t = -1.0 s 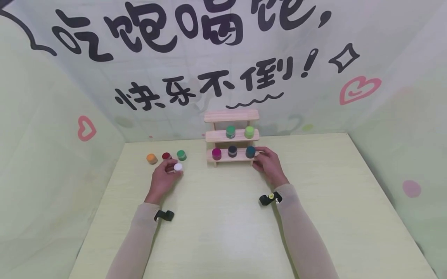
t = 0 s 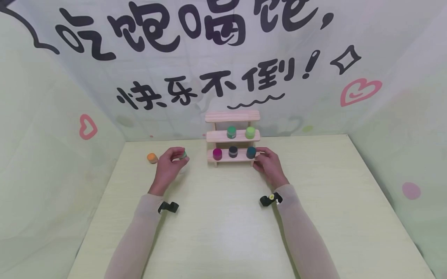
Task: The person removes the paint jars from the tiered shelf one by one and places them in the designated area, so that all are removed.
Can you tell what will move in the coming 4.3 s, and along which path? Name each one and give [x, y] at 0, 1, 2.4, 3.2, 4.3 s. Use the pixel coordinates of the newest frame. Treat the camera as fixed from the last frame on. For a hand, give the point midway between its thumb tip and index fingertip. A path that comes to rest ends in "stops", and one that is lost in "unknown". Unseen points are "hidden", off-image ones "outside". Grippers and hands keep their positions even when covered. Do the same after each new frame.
green paint jar: [231, 132] [231, 132] [231, 132] [229, 135] [205, 138]
left hand: [186, 154] [212, 141] [232, 132] [230, 135] [207, 137]

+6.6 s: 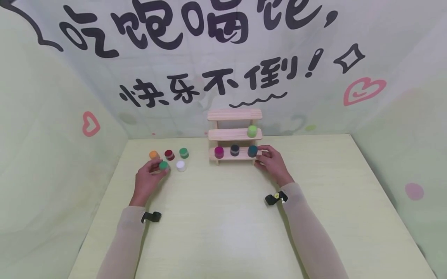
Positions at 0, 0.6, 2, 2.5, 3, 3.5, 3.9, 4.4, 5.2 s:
left hand: [164, 165] [164, 169] [169, 156] [185, 147] [203, 137] [222, 131] [239, 128] [252, 127] [254, 129]

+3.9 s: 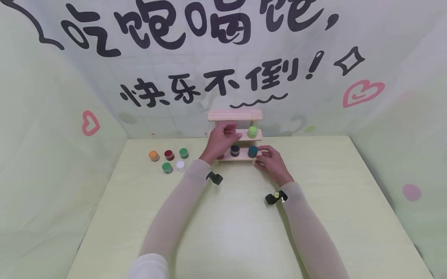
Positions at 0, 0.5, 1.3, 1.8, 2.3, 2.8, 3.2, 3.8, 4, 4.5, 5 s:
lime green paint jar: [252, 132] [252, 132] [252, 131] [247, 134] [238, 138] [231, 143] [222, 147] [200, 150] [194, 152] [175, 156] [158, 162]
left hand: [239, 129] [252, 128] [255, 130] [251, 132] [242, 137] [234, 142] [225, 147] [202, 150] [195, 151] [176, 155] [158, 160]

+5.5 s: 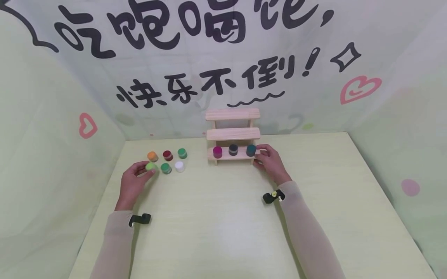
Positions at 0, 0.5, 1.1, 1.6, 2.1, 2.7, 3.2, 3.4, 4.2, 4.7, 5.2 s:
magenta paint jar: [217, 152] [217, 152] [217, 152] [217, 152] [217, 152] [217, 152] [217, 152] [217, 152] [216, 152] [213, 154] [209, 155]
left hand: [150, 166] [147, 169] [144, 168] [148, 159] [173, 156] [197, 153] [209, 152] [214, 152] [218, 151] [216, 153] [211, 155]

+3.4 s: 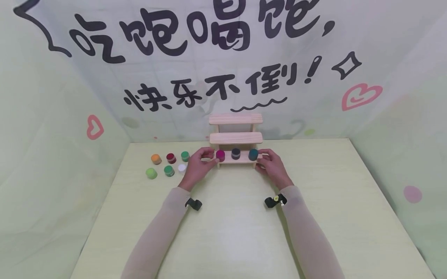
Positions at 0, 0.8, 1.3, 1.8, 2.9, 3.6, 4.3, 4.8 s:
magenta paint jar: [220, 156] [219, 155] [217, 157] [212, 158] [190, 166] [182, 172] [179, 180] [180, 183]
left hand: [217, 155] [221, 155] [219, 156] [215, 157] [193, 165] [184, 173] [180, 180] [180, 183]

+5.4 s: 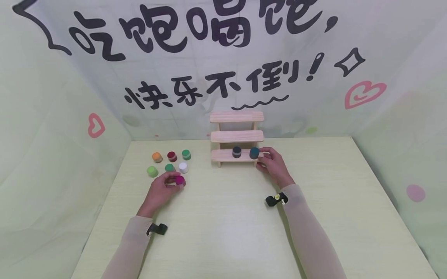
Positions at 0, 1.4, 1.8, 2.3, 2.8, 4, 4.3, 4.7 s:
left hand: [181, 181] [198, 159] [207, 156] [219, 154] [228, 154] [238, 152] [237, 154] [236, 157]

